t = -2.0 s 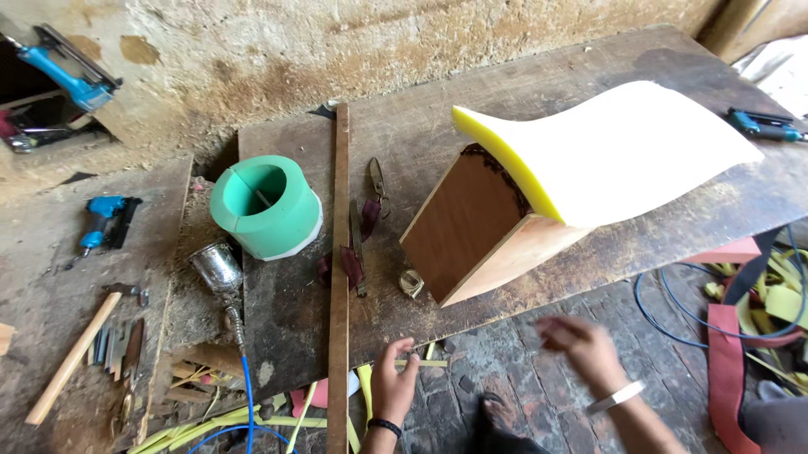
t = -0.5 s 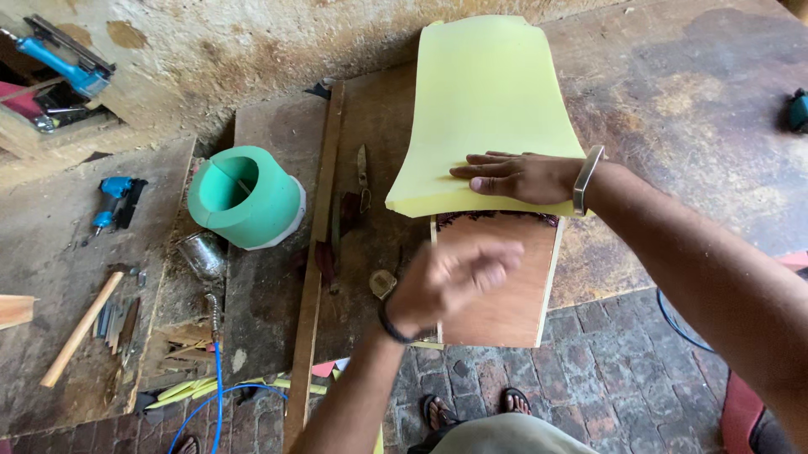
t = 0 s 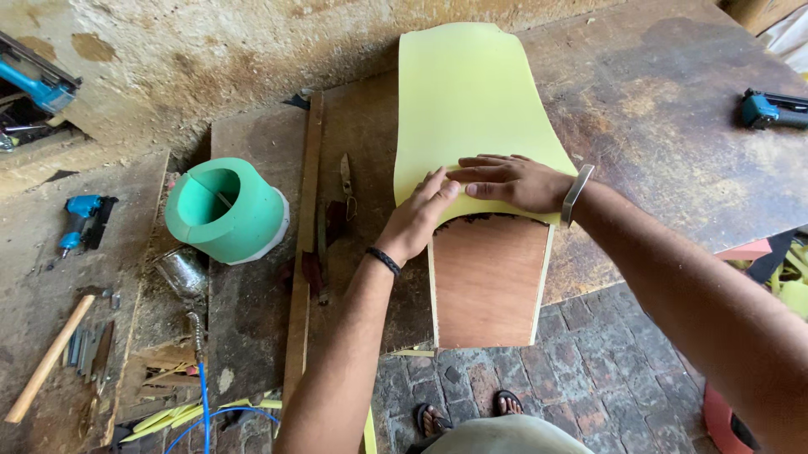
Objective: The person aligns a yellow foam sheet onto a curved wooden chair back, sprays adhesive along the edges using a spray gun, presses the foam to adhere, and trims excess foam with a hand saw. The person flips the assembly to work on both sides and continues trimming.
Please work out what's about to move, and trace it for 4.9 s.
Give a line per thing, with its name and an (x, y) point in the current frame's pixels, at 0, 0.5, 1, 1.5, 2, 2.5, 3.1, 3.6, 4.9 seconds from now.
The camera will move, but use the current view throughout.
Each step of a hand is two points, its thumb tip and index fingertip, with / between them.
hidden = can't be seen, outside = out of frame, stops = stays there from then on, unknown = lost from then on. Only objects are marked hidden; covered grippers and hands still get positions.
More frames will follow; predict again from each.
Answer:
left hand: (456, 187)/(440, 166) (460, 199)/(442, 168) (472, 165)/(454, 153) (478, 157)/(451, 146) (476, 149)/(450, 134) (470, 150)/(452, 137) (372, 357)/(370, 350) (304, 383)/(307, 375) (277, 386)/(294, 380)
right hand: (469, 190)/(455, 169) (467, 176)/(459, 156) (480, 170)/(471, 146) (475, 168)/(480, 146) (471, 159)/(470, 145) (479, 152)/(485, 133) (433, 336)/(420, 321) (341, 348)/(340, 324) (317, 290)/(339, 274)

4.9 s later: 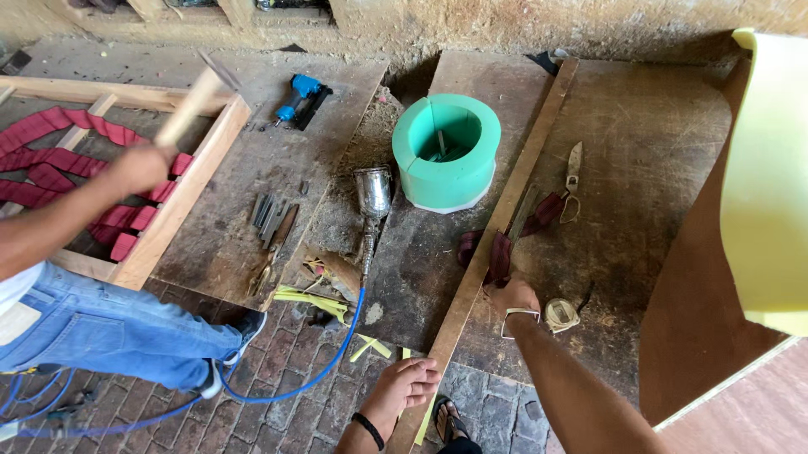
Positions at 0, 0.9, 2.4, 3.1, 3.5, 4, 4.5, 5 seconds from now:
long metal saw blade: (518, 224) outside outside (755, 351) (731, 303) (676, 312) (685, 336) (686, 321)
yellow foam strip: hidden hidden hidden hidden outside outside outside (760, 386)
left hand: (421, 366)/(433, 365) (612, 361)/(615, 362) outside outside outside outside outside outside
right hand: (485, 284)/(511, 278) outside (785, 452)/(769, 441) (748, 440)/(732, 430) (727, 433)/(717, 425) (681, 443)/(678, 435) outside/(697, 443) (694, 437)/(683, 422)

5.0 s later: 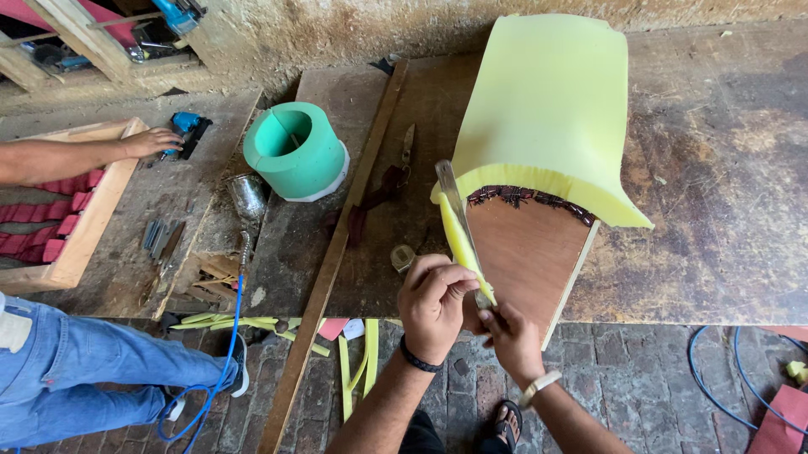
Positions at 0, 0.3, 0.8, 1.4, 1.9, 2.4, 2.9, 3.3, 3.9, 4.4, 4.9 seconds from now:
long metal saw blade: (462, 230) (457, 246) (526, 212) (532, 224) (547, 231) (506, 210) (496, 211) (514, 224) (509, 219) (542, 257) (562, 109)
yellow foam strip: (461, 246) (440, 265) (402, 296) stops
short tapered yellow foam piece: hidden hidden hidden hidden hidden hidden hidden hidden hidden (505, 218) (457, 262)
left hand: (478, 274)/(471, 271) (475, 293)/(466, 291) (521, 279)/(522, 267) (547, 247)/(542, 247) (537, 247)/(531, 253) (510, 228)/(508, 235) (513, 215)/(512, 220) (509, 222)/(510, 226) (511, 224)/(512, 229) (493, 234)/(497, 236) (462, 273)/(463, 278)
right hand: (480, 311)/(478, 304) (489, 322)/(487, 315) (572, 297)/(569, 295) (603, 283)/(599, 277) (625, 287)/(622, 284) (595, 263)/(590, 260) (576, 262)/(570, 262) (592, 273)/(587, 276) (600, 278)/(594, 281) (617, 308)/(612, 306) (632, 204)/(624, 208)

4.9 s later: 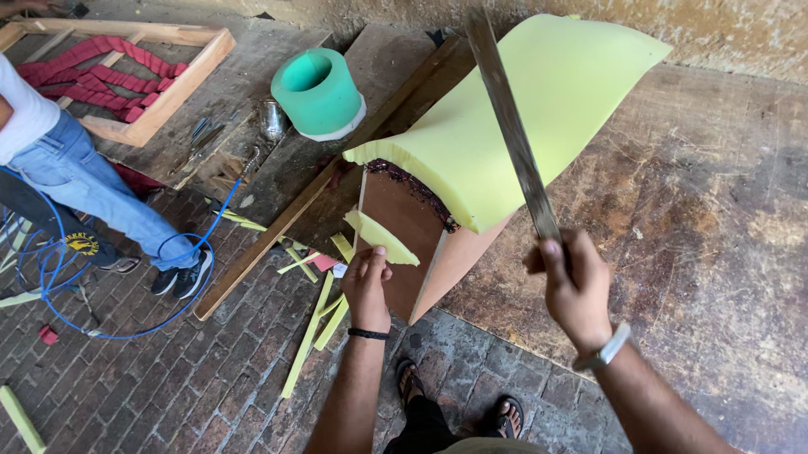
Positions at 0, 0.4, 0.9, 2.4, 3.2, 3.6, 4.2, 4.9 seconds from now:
long metal saw blade: (511, 126) (375, 96) (388, 95) (366, 175) (376, 186) (317, 203) (319, 199) (296, 226)
short tapered yellow foam piece: (381, 238) (379, 261) (291, 276) (272, 303) (316, 316) (269, 321) (263, 311) (283, 313)
left hand: (380, 249)/(383, 254) (377, 278)/(373, 282) (289, 294)/(286, 296) (254, 289)/(258, 282) (304, 336)/(304, 310) (263, 329)/(264, 311) (252, 321)/(248, 296) (276, 328)/(285, 317)
right hand: (544, 244)/(541, 246) (436, 152)/(447, 161) (451, 147)/(450, 156) (359, 280)/(356, 271) (334, 300)/(336, 283) (289, 308)/(287, 292) (295, 303)/(295, 279) (304, 308)/(305, 292)

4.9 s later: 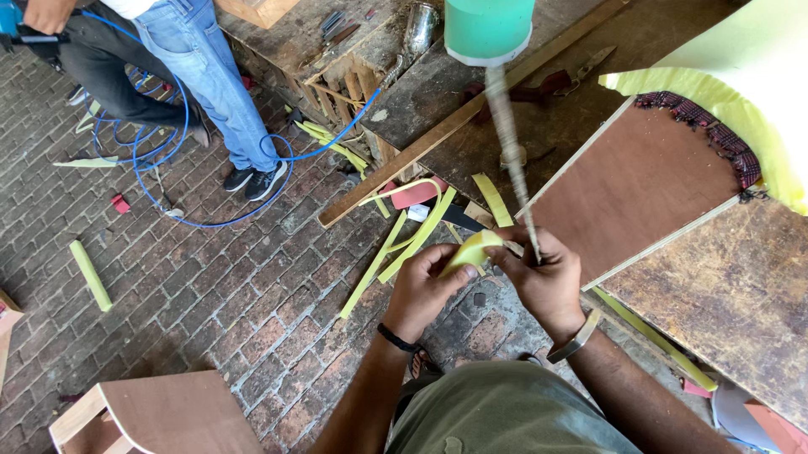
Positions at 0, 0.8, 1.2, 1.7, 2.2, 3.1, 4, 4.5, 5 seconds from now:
long metal saw blade: (511, 158) (466, 180) (527, 127) (448, 164) (431, 147) (485, 142) (513, 141) (481, 154) (490, 147)
short tapered yellow foam piece: (471, 251) (456, 261) (456, 256) (438, 249) (417, 251) (435, 248) (453, 249) (441, 264) (442, 240)
left hand: (470, 266)/(468, 255) (461, 266)/(458, 256) (435, 269)/(447, 244) (433, 249)/(436, 239) (408, 259)/(406, 249) (436, 252)/(432, 237) (457, 268)/(452, 236) (451, 267)/(445, 253) (447, 242)/(454, 233)
right hand: (494, 252)/(500, 235) (467, 276)/(475, 246) (469, 249)/(465, 230) (450, 267)/(442, 254) (420, 249)/(420, 248) (446, 256)/(445, 244) (466, 262)/(462, 252) (457, 261)/(451, 256) (457, 248)/(449, 246)

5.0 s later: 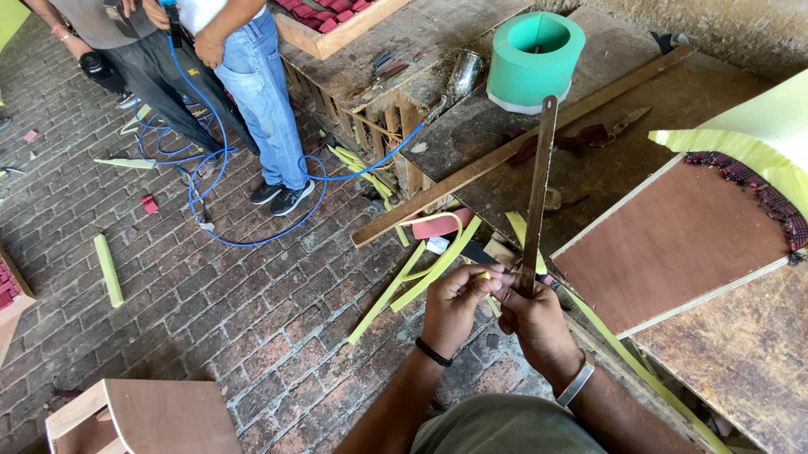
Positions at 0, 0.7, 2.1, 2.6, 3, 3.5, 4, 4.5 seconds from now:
long metal saw blade: (539, 193) (526, 195) (528, 199) (534, 199) (545, 200) (543, 199) (557, 204) (563, 201)
short tapered yellow foam piece: (484, 276) (460, 274) (476, 283) (481, 292) (486, 301) (478, 305) (470, 309) (506, 300)
left hand: (490, 279)/(497, 271) (455, 259)/(464, 270) (470, 271)/(476, 271) (455, 286)/(463, 283) (474, 291)/(478, 290) (474, 277)/(475, 284) (470, 281)/(476, 299) (497, 287)/(508, 288)
right hand: (498, 286)/(488, 283) (490, 292)/(486, 291) (491, 290)/(485, 287) (498, 287)/(490, 288) (508, 287)/(499, 290) (511, 287)/(501, 289) (523, 289)/(510, 293) (530, 287)/(522, 288)

